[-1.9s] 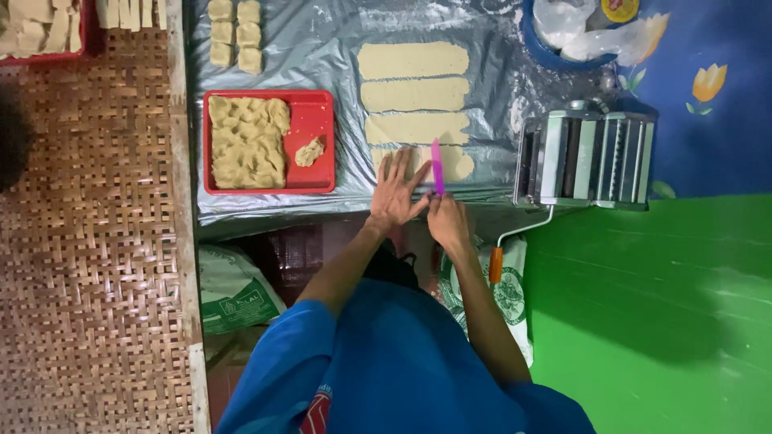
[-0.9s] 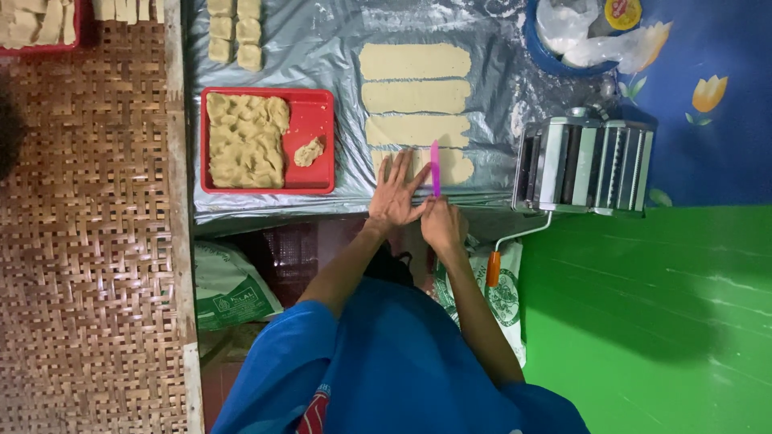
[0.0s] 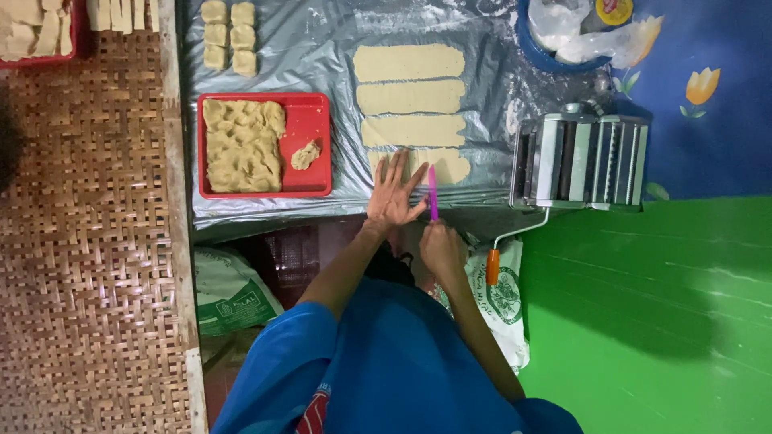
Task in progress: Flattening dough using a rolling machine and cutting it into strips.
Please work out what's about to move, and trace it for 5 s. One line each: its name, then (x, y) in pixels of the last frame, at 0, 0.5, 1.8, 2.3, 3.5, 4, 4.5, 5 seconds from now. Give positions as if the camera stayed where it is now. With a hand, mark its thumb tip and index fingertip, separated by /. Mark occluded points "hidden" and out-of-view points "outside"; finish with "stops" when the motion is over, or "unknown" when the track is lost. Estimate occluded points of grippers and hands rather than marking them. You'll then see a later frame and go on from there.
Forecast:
pink plastic knife: (433, 195) (431, 173) (442, 172) (443, 174) (442, 180) (453, 174) (450, 175) (450, 179)
right hand: (429, 226)/(432, 233) (425, 202)/(426, 210) (439, 202)/(442, 209) (439, 201)/(442, 211) (436, 209)/(436, 222) (451, 202)/(452, 211) (442, 206)/(441, 216) (448, 205)/(448, 216)

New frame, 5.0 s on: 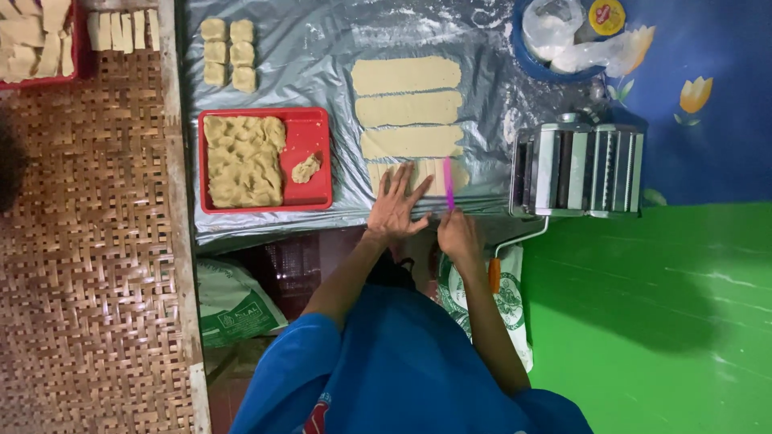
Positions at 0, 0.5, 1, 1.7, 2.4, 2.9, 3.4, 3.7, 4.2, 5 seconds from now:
pink plastic knife: (449, 187) (452, 208) (450, 182) (451, 193) (460, 182) (459, 183) (459, 193) (459, 199) (459, 198) (455, 188)
left hand: (433, 216)/(434, 177) (434, 217)/(432, 176) (434, 217)/(431, 176) (435, 218)/(432, 177) (435, 219)/(431, 178) (434, 219)/(431, 178) (434, 218)/(431, 177) (433, 219)/(430, 178) (434, 220)/(431, 179) (449, 204)/(451, 174)
right hand: (447, 212)/(447, 224) (449, 235)/(452, 248) (447, 211)/(446, 222) (447, 220)/(448, 229) (459, 209)/(459, 215) (460, 210)/(459, 220) (459, 223)/(457, 235) (456, 225)/(454, 238) (454, 226)/(454, 242) (454, 218)/(454, 220)

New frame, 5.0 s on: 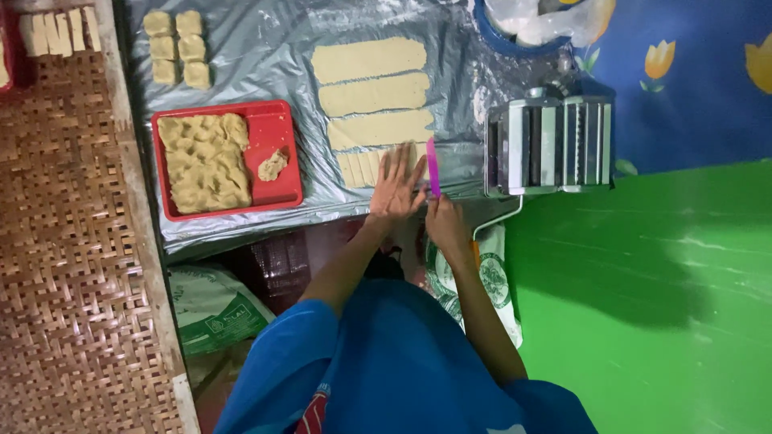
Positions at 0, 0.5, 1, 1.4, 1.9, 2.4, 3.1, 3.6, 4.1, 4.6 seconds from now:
pink plastic knife: (433, 170) (433, 168) (432, 168) (433, 178) (432, 174) (437, 172) (474, 217) (465, 217) (416, 191) (400, 180)
small dough offcut: hidden hidden (442, 161) (442, 161) (442, 161) (442, 161) (451, 160) (413, 173) (339, 155) (334, 160)
left hand: (428, 187)/(428, 157) (430, 193)/(428, 159) (431, 194)/(429, 158) (431, 197)/(429, 161) (432, 195)/(429, 160) (428, 195)/(428, 162) (448, 169)/(448, 154) (405, 178)/(407, 169) (336, 154)/(334, 149) (324, 161)/(324, 163)
right hand: (435, 201)/(436, 203) (435, 198)/(437, 204) (431, 200)/(434, 204) (433, 208)/(434, 216) (429, 204)/(431, 214) (433, 198)/(435, 207) (468, 248)/(458, 258) (464, 248)/(456, 262) (418, 228)/(412, 231) (400, 214)/(395, 226)

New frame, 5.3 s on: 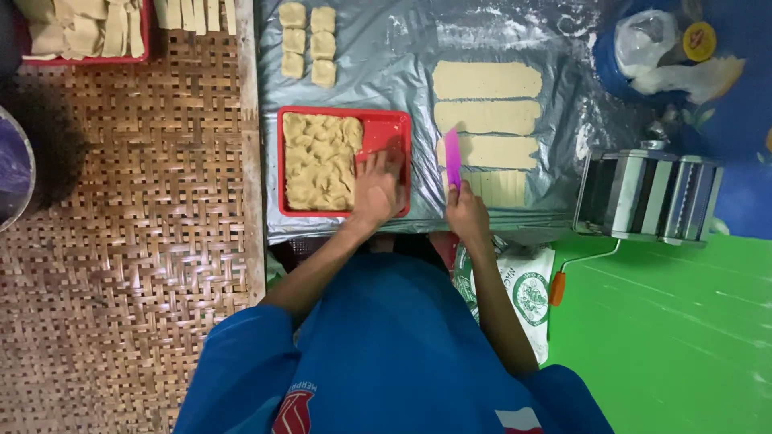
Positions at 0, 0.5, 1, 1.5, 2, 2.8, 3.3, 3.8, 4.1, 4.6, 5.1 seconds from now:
pink plastic knife: (454, 162) (447, 159) (448, 163) (454, 183) (462, 178) (469, 184) (469, 183) (466, 173) (462, 162) (454, 162) (453, 164)
thin dough trimming: hidden hidden hidden (440, 147) (437, 150) (379, 169) hidden hidden hidden hidden hidden
left hand: (397, 191)/(399, 169) (431, 168)/(443, 147) (435, 172)/(441, 148) (440, 172)/(442, 147) (437, 170)/(438, 156) (387, 176)/(388, 170) (383, 164)/(378, 169) (380, 181)/(383, 183) (423, 178)/(427, 163) (435, 171)/(448, 143) (437, 171)/(448, 145)
right hand: (449, 186)/(454, 191) (445, 187)/(449, 191) (448, 191)/(454, 195) (454, 211)/(456, 215) (459, 204)/(457, 210) (466, 211)/(460, 221) (467, 208)/(463, 215) (463, 197)/(464, 205) (459, 189)/(460, 196) (452, 187)/(452, 196) (449, 190)/(449, 202)

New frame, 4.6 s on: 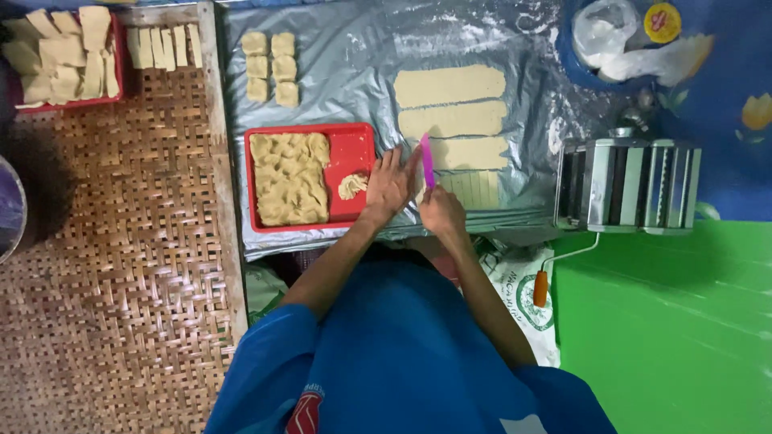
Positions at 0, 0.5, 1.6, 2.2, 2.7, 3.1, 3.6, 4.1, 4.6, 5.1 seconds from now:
pink plastic knife: (428, 165) (427, 167) (425, 163) (431, 187) (447, 178) (435, 164) (436, 163) (433, 162) (435, 175) (436, 182)
left hand: (411, 176)/(420, 148) (412, 176)/(420, 149) (414, 179)/(416, 151) (413, 175)/(414, 149) (414, 173)/(415, 149) (420, 176)/(426, 153) (425, 177)/(424, 148) stops
right hand: (428, 190)/(430, 199) (425, 193)/(428, 205) (425, 187)/(425, 201) (429, 216)/(433, 227) (444, 206)/(446, 215) (434, 189)/(438, 197) (434, 186)/(438, 194) (431, 189)/(434, 196) (430, 207)/(432, 217) (434, 211)/(436, 219)

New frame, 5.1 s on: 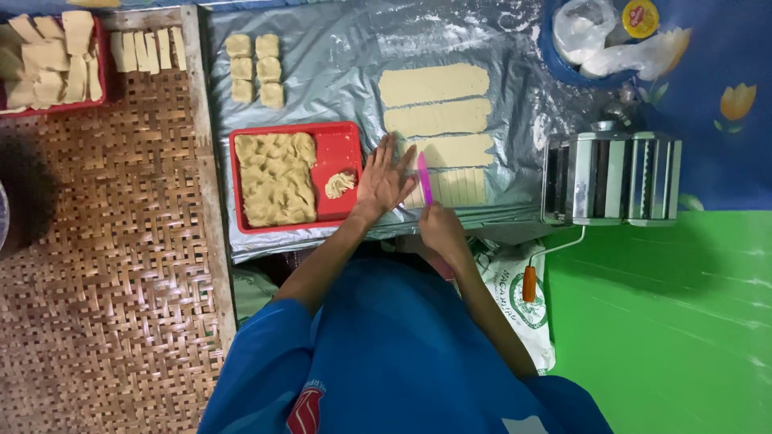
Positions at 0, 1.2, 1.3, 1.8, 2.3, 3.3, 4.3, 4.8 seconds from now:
pink plastic knife: (425, 181) (430, 162) (430, 163) (429, 162) (431, 169) (434, 161) (438, 163) (439, 174)
left hand: (414, 180)/(413, 148) (421, 190)/(420, 156) (421, 190)/(419, 156) (421, 191)/(419, 156) (423, 191)/(420, 157) (424, 192)/(420, 157) (431, 185)/(430, 152) (432, 185)/(429, 154)
right hand: (423, 209)/(426, 218) (429, 186)/(434, 196) (430, 186)/(434, 196) (427, 188)/(431, 197) (430, 195)/(432, 206) (434, 185)/(437, 196) (434, 191)/(437, 199) (438, 201)/(439, 209)

